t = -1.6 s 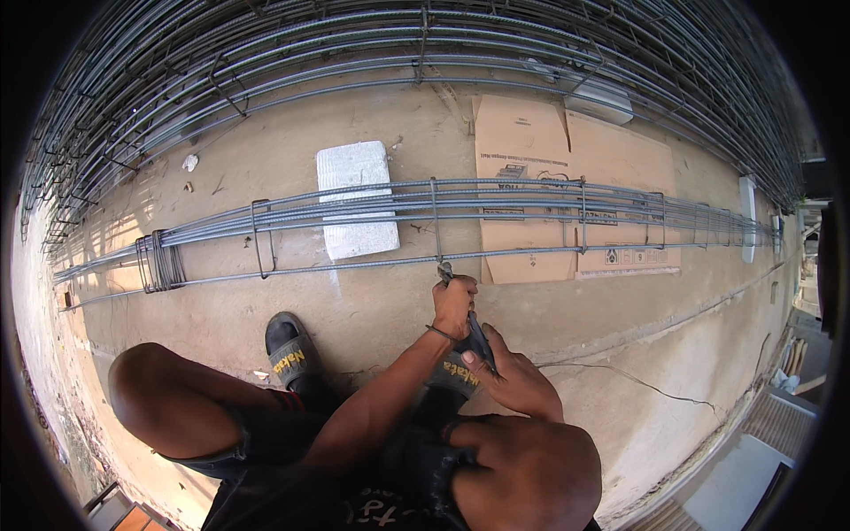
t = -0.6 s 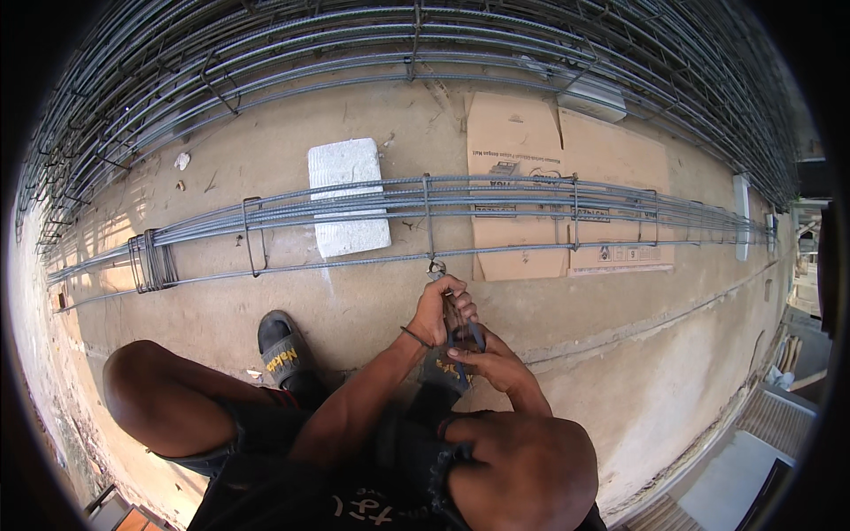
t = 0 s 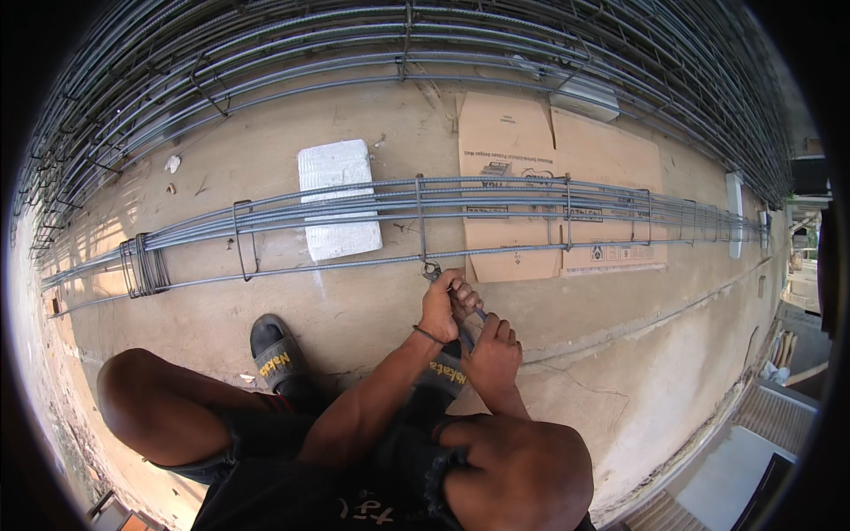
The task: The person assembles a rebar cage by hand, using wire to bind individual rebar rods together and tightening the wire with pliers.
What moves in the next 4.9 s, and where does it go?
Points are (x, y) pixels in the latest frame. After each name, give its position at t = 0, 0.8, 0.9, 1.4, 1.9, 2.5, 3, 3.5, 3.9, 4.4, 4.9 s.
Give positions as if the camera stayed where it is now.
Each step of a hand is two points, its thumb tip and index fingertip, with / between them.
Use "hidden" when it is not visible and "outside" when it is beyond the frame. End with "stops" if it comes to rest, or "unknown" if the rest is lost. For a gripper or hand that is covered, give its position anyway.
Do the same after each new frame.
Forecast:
steel pincer pliers: (460, 307) (462, 291) (465, 284) (465, 289) (448, 305) (445, 310) (442, 311) (473, 313) (485, 309) (498, 298) (475, 305)
thin tie wire: (564, 372) (571, 351) (582, 312) (594, 315) (489, 394) (478, 394) (472, 359) (466, 323) (473, 310) (484, 310) (549, 313)
left hand: (459, 270)/(452, 287) (468, 264)/(476, 273) (468, 256)/(477, 265) (462, 260)/(470, 272) (455, 277)/(459, 289) (455, 285)/(455, 298) (444, 283)/(461, 284) (457, 283)/(466, 296) (473, 292)/(466, 291) (483, 290)/(478, 278) (410, 181)/(396, 169)
right hand: (465, 344)/(487, 328) (496, 325)/(502, 310) (507, 304)/(509, 290) (504, 311)/(509, 293) (458, 350)/(464, 343) (447, 362)/(454, 339) (437, 363)/(447, 352) (485, 364)/(480, 346) (498, 352)/(492, 339) (521, 326)/(531, 309) (547, 306)/(535, 303)

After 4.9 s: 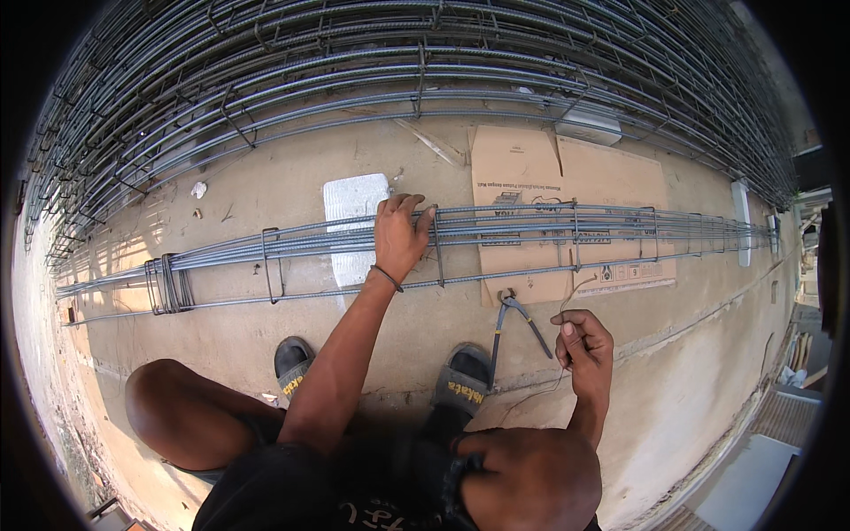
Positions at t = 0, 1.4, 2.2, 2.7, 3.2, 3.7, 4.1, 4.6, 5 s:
thin tie wire: (563, 332) (481, 287) (500, 302) (512, 295) (508, 280) (491, 303) (394, 289) (379, 314) (383, 314)
long rebar rods with stirrups (partly tied cage): (438, 235) (444, 245) (441, 243) (451, 234) (447, 220) (441, 213) (427, 217) stops
left hand: (435, 213)/(422, 202) (445, 221)/(445, 216) (259, 233)/(247, 255) (264, 239)/(257, 233) (268, 225)/(260, 223) (259, 232)/(269, 241) (257, 236)/(267, 235) (259, 252)/(261, 258) (262, 247)/(266, 257)
right hand: (561, 325)/(550, 323) (448, 273)/(463, 272) (507, 275)/(502, 277) (526, 265)/(518, 273) (515, 249)/(511, 255) (497, 269)/(490, 285) (390, 270)/(395, 296) (367, 304)/(381, 306) (372, 301)/(383, 304)

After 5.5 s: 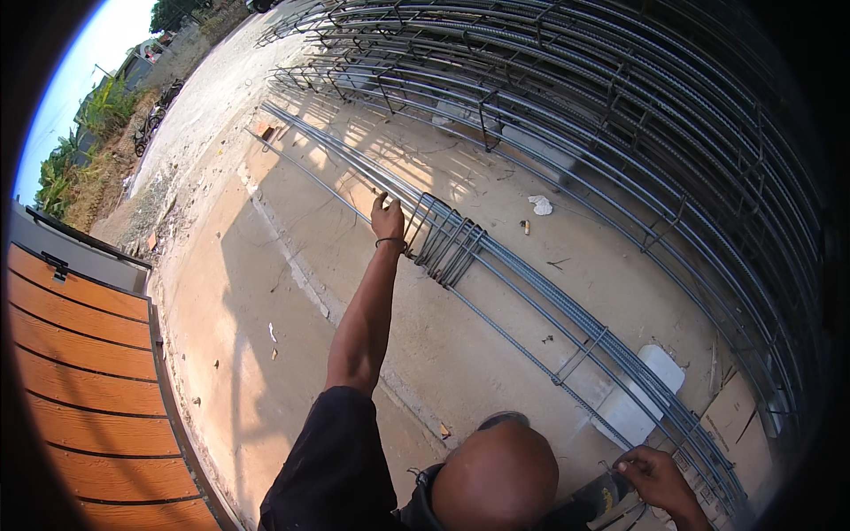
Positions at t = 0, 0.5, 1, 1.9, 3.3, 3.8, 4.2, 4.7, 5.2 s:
thin tie wire: (619, 470) (628, 490) (644, 483) (640, 503) (624, 515) (629, 506) (629, 505) (626, 503) (621, 504)
left hand: (404, 201)/(400, 201) (395, 209)/(397, 218) (413, 211)/(402, 217) (501, 259)/(502, 262) (499, 243)/(485, 250) (488, 261)/(476, 268) (492, 259)/(477, 269) (482, 257)/(464, 253) (469, 252)/(466, 252)
right hand: (624, 468)/(623, 471) (633, 495)/(626, 484) (648, 478)/(640, 481) (646, 500)/(632, 507) (624, 515)/(617, 515) (630, 509)/(625, 509) (630, 505)/(624, 505) (626, 505)/(620, 503) (623, 504)/(613, 506)

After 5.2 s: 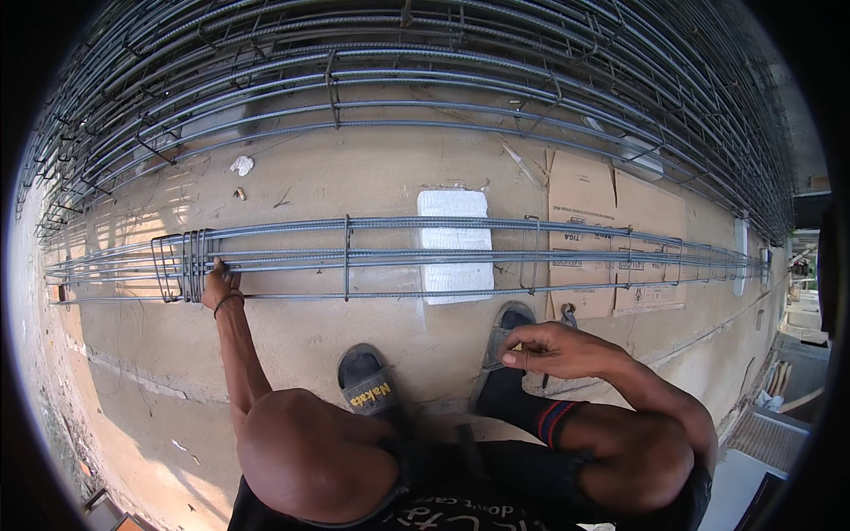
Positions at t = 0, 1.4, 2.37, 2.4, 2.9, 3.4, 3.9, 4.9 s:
thin tie wire: (507, 358) (511, 334) (516, 331) (513, 334) (530, 311) (602, 272) (532, 265) (532, 248)
long rebar rods with stirrups (partly tied cage): (537, 250) (533, 247) (537, 251) (537, 253) (541, 253) (536, 250) (523, 256) (520, 257)
left hand: (213, 259)/(213, 260) (228, 249)/(226, 255) (216, 274)/(227, 280) (218, 273)/(228, 280) (253, 237)/(247, 236) (424, 211)/(428, 202) (524, 229)/(518, 224) (517, 232)/(515, 230)
right hand: (504, 361)/(505, 363) (513, 330)/(511, 337) (519, 329)/(518, 336) (517, 330)/(516, 337) (535, 299)/(533, 316) (605, 270)/(600, 269) (522, 266)/(530, 264) (526, 254)/(533, 243)

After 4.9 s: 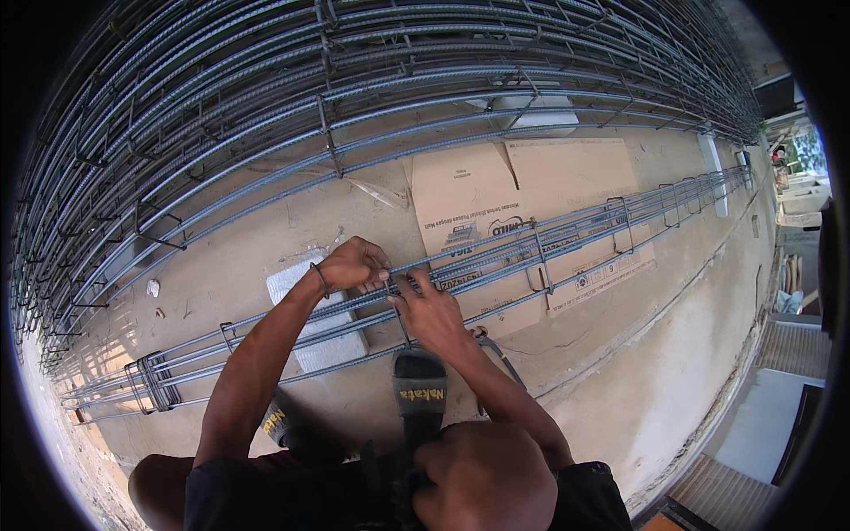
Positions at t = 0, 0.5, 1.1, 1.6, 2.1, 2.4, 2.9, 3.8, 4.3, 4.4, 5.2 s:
thin tie wire: (402, 289) (401, 295) (433, 286) (428, 272) (415, 261) (417, 267) (516, 300) (412, 294) (404, 298) (407, 299) (369, 294)
left hand: (384, 276)/(386, 272) (387, 270)/(387, 266) (391, 271)/(392, 267) (394, 270)/(392, 253) (410, 259)/(405, 260) (398, 259)/(393, 259) (390, 271)/(387, 249) (390, 274)/(385, 262) (391, 271)/(388, 266) stops
right hand: (395, 300)/(403, 283) (395, 303)/(405, 286) (436, 287)/(434, 275) (429, 273)/(433, 275) (422, 265)/(425, 263) (427, 285)/(430, 281) (470, 289)/(472, 289) (409, 296)/(413, 295) (404, 302)/(406, 300) (404, 303)/(405, 301) (362, 306)/(369, 298)

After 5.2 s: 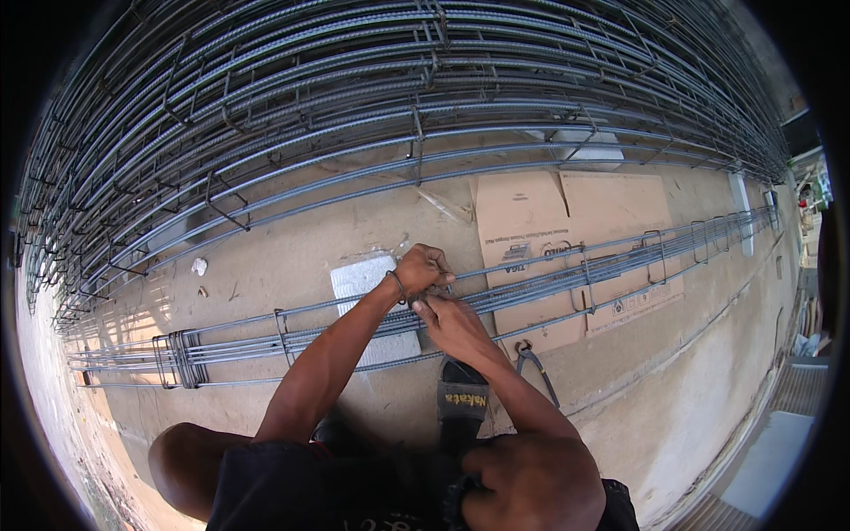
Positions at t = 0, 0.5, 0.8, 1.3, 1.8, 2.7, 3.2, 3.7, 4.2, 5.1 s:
thin tie wire: (430, 297) (447, 283) (448, 282) (449, 282) (447, 279) (441, 276) (438, 275) (439, 277) (448, 283) (447, 270)
left hand: (453, 279)/(445, 277) (451, 276)/(445, 278) (445, 277)/(446, 277) (445, 271)/(448, 273) (435, 274)/(443, 273) (437, 268)/(428, 273) (437, 270)/(428, 273) (424, 275)/(416, 270) (445, 276)/(432, 272) (419, 283)/(425, 281)
right hand: (425, 307)/(430, 301) (446, 287)/(454, 285) (445, 284)/(456, 289) (448, 284)/(457, 284) (448, 288)/(452, 283) (443, 285)/(449, 282) (450, 296)/(447, 278) (447, 296)/(442, 277) (448, 300)/(444, 284) (446, 280)/(449, 269)

